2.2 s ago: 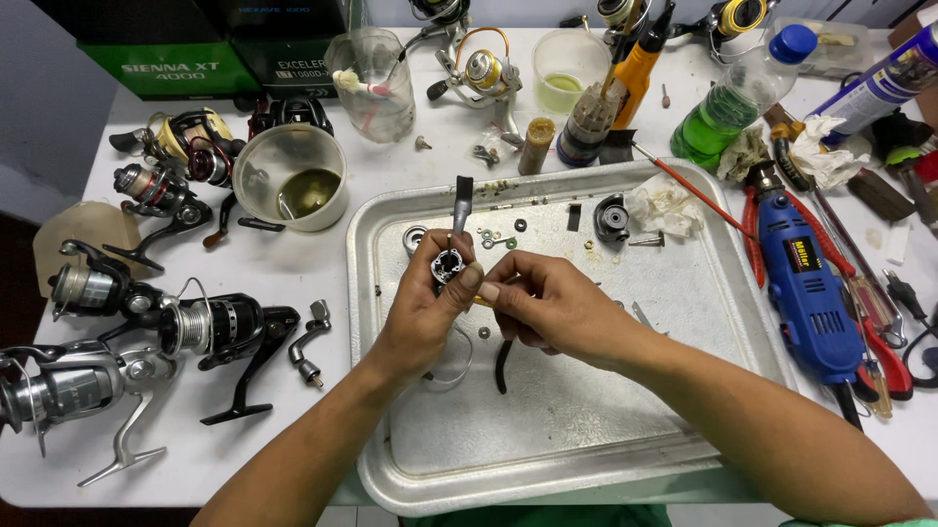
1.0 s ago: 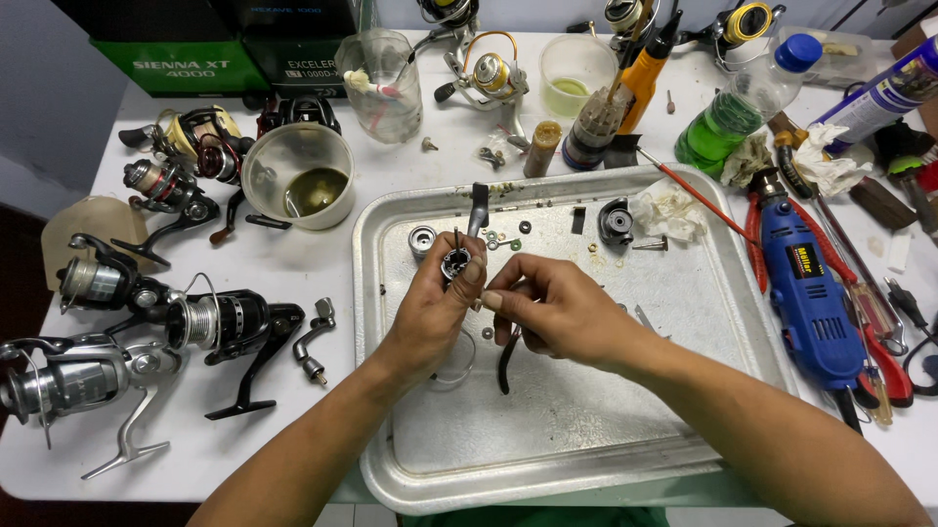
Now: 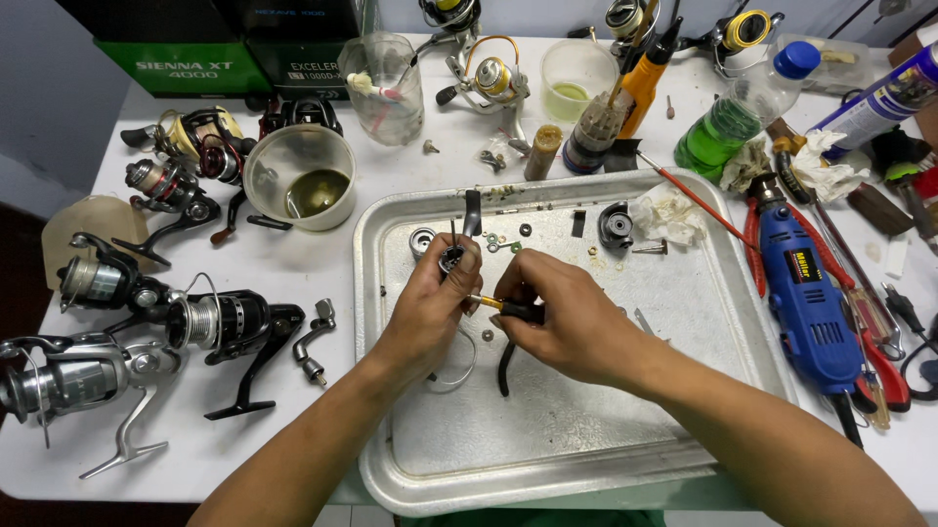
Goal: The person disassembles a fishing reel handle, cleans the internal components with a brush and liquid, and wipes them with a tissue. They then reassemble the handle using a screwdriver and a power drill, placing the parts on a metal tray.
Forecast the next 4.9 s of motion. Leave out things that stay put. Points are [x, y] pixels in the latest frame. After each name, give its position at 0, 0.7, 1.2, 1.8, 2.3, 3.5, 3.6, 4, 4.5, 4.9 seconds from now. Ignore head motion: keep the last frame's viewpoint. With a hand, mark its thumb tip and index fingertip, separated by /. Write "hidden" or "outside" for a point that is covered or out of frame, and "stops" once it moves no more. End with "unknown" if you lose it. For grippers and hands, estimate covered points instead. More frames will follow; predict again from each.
grey fishing reel body: [453, 259] [447, 257] [451, 258] [453, 258] [455, 263] [453, 262] [454, 263] [460, 261] [423, 246] [437, 261]
black and orange screwdriver: [516, 309] [501, 307] [511, 308] [515, 305] [502, 314] hidden hidden [513, 312] [535, 288] [595, 281]
left hand: [471, 251]/[476, 251] [464, 247]/[471, 247] [469, 254]/[474, 252] [474, 254]/[478, 252] [475, 259]/[480, 254] [477, 260]/[482, 256] [477, 262]/[482, 257] [476, 253]/[482, 250] [358, 213]/[439, 225] [403, 217]/[450, 224]
right hand: [499, 320]/[505, 296] [497, 304]/[496, 301] [488, 334]/[498, 282] [481, 312]/[493, 275] [495, 285]/[494, 308] [481, 306]/[485, 305] [482, 309]/[486, 308] [482, 308]/[489, 305] [507, 292]/[511, 280] [562, 278]/[561, 259]

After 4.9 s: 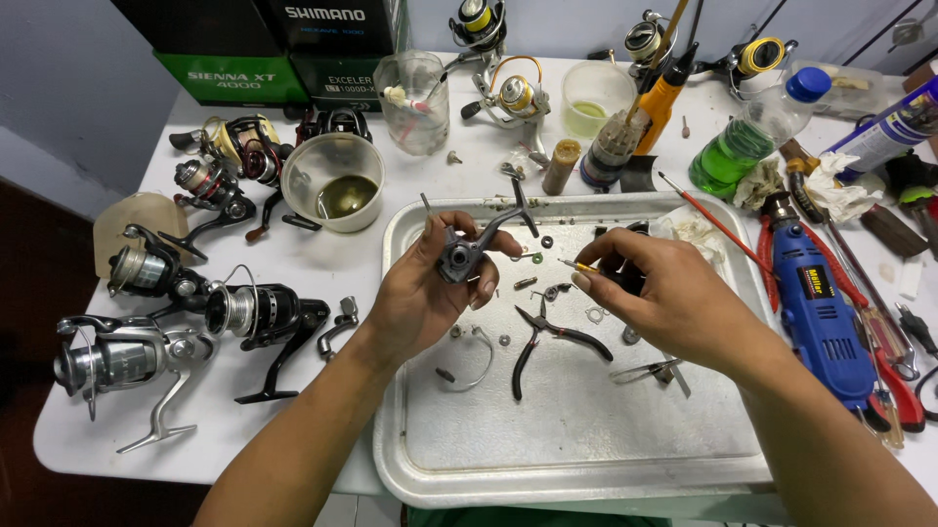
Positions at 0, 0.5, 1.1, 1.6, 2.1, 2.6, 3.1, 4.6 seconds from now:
grey fishing reel body: [463, 259] [473, 264] [445, 239] [458, 244] [485, 271] [458, 254] [492, 305] [523, 334]
black and orange screwdriver: [616, 275] [631, 252] [704, 205] [661, 254] [671, 305] [675, 321] stops
small flat metal plate: hidden hidden hidden [518, 205] [518, 205] [518, 205] hidden [583, 306]
left hand: [433, 217]/[476, 225] [444, 223]/[488, 233] [460, 223]/[460, 192] [476, 237]/[461, 185] [508, 272]/[492, 207] [473, 245]/[473, 213] [514, 321]/[511, 274] [557, 309]/[563, 302]
right hand: [581, 279]/[580, 263] [596, 248]/[590, 231] [676, 209]/[685, 193] [645, 253]/[651, 245] [652, 320]/[668, 284] [602, 242]/[609, 220] [500, 203]/[501, 199] [559, 288]/[558, 291]

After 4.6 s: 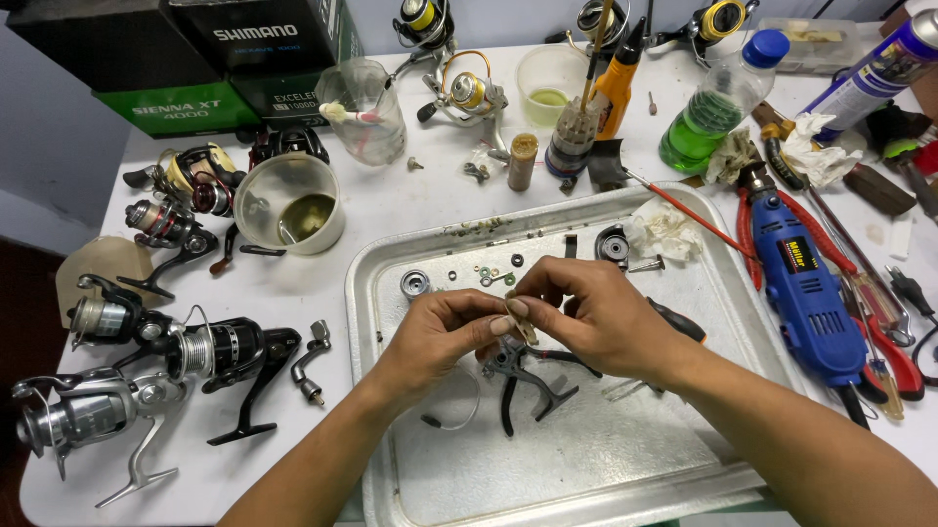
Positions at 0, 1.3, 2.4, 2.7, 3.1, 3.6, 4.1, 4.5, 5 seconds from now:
small flat metal plate: [522, 325] [441, 278] [401, 212] [409, 240] [371, 254] [368, 257] [359, 261] [353, 321] [419, 479]
small plastic cup of yellow-green liquid: [555, 85] [555, 85] [555, 85] [535, 99] [510, 116] [574, 56] [451, 72] [480, 359] [457, 473]
left hand: [514, 320]/[522, 310] [443, 268]/[446, 265] [407, 210]/[398, 186] [410, 224]/[410, 215] [387, 234]/[390, 223] [387, 235]/[384, 224] [366, 235]/[366, 227] [368, 280]/[362, 268] [431, 442]/[432, 431]
right hand: [511, 298]/[513, 301] [577, 224]/[584, 238] [612, 192]/[625, 191] [508, 115]/[528, 119] [526, 81]/[525, 82] [528, 67]/[524, 64] [509, 71]/[515, 88] [538, 403]/[514, 395] [506, 515]/[499, 506]

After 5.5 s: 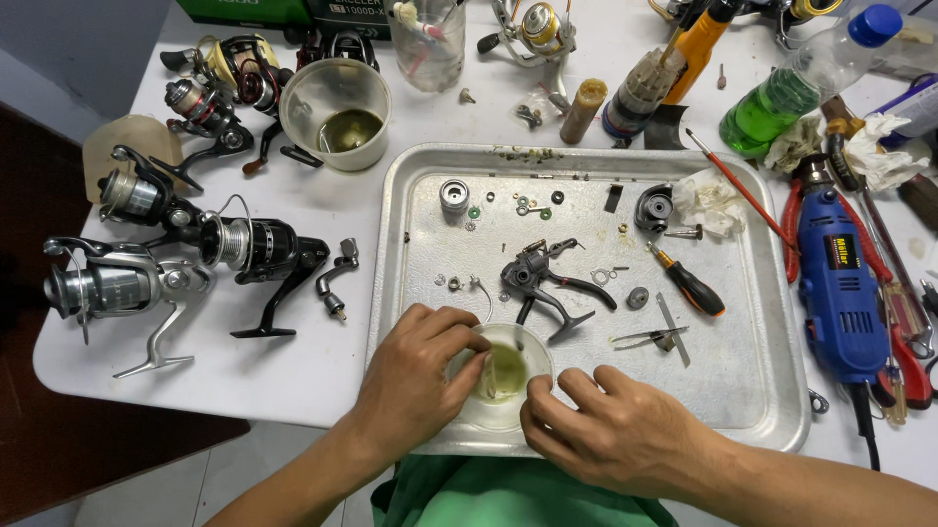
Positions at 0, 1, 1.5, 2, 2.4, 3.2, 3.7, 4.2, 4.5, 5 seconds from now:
small flat metal plate: [488, 376] [508, 343] [511, 348] [513, 351] [513, 359] [518, 359] [519, 361] hidden hidden hidden
small plastic cup of yellow-green liquid: [501, 376] [533, 341] stops
long wooden paintbrush: [676, 32] [676, 32] [684, 29] [792, 140] [777, 284] [687, 353] [683, 352] [682, 327] [683, 322] [689, 350]
left hand: [486, 357]/[484, 346] [514, 329]/[499, 318] [503, 321]/[487, 330] [507, 317]/[490, 327] [499, 321]/[492, 331] [517, 325]/[500, 329] stops
right hand: [539, 419]/[535, 406] [685, 111]/[717, 82] outside [867, 30]/[815, 91] [826, 303]/[771, 305] [570, 357]/[554, 345] stops

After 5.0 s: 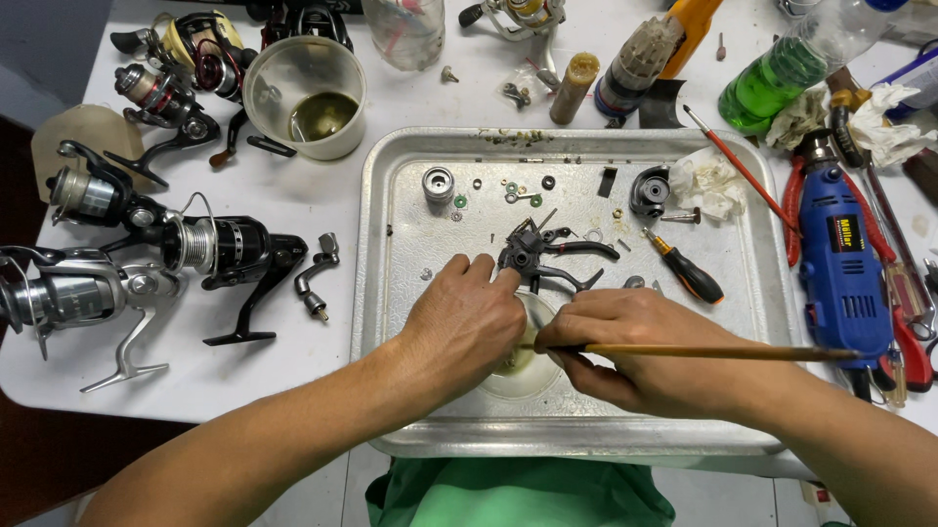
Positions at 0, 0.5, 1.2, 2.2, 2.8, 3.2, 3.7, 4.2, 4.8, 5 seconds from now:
long wooden paintbrush: [686, 351] [690, 353] [678, 345] [676, 314] [691, 336] [662, 365] [670, 343] [665, 302] [667, 327] [676, 343]
left hand: [504, 314]/[489, 322] [502, 313]/[491, 321] [501, 311]/[491, 322] [500, 347]/[488, 334] [496, 332]/[479, 337] [504, 333]/[489, 334] [506, 335]/[487, 337] [506, 349]/[482, 347] [500, 340]/[484, 341] [502, 342]/[479, 346]
right hand: [557, 355]/[543, 346] [553, 368]/[541, 359] [556, 361]/[546, 352] [554, 339]/[544, 317] [558, 335]/[550, 315] [549, 343]/[539, 329] [555, 340]/[544, 324] stops

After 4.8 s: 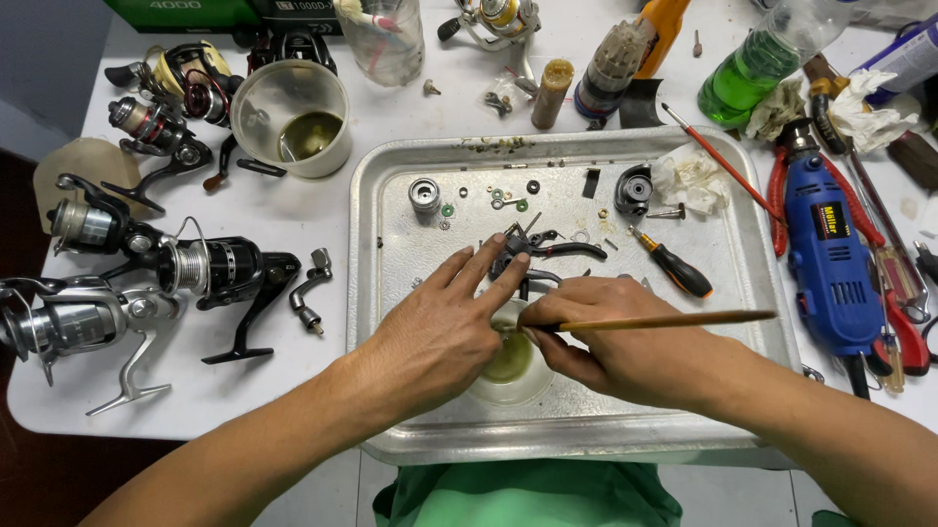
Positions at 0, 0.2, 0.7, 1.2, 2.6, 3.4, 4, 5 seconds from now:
small flat metal plate: hidden hidden hidden hidden [495, 332] [490, 335] [499, 310] [528, 280]
long wooden paintbrush: [645, 322] [653, 337] [631, 324] [635, 324] [666, 437] [740, 299] [772, 323] [896, 221]
left hand: [490, 344]/[475, 345] [491, 346]/[470, 351] [495, 344]/[470, 351] [491, 344]/[469, 352] [498, 322]/[482, 326] [491, 337]/[487, 330] [501, 315]/[490, 316] [532, 282]/[524, 278]
right hand: [535, 338]/[523, 320] [538, 336]/[525, 322] [536, 339]/[526, 322] [543, 335]/[535, 320] [575, 399]/[552, 387] [645, 315]/[622, 321] [718, 329]/[646, 349] [833, 218]/[739, 199]

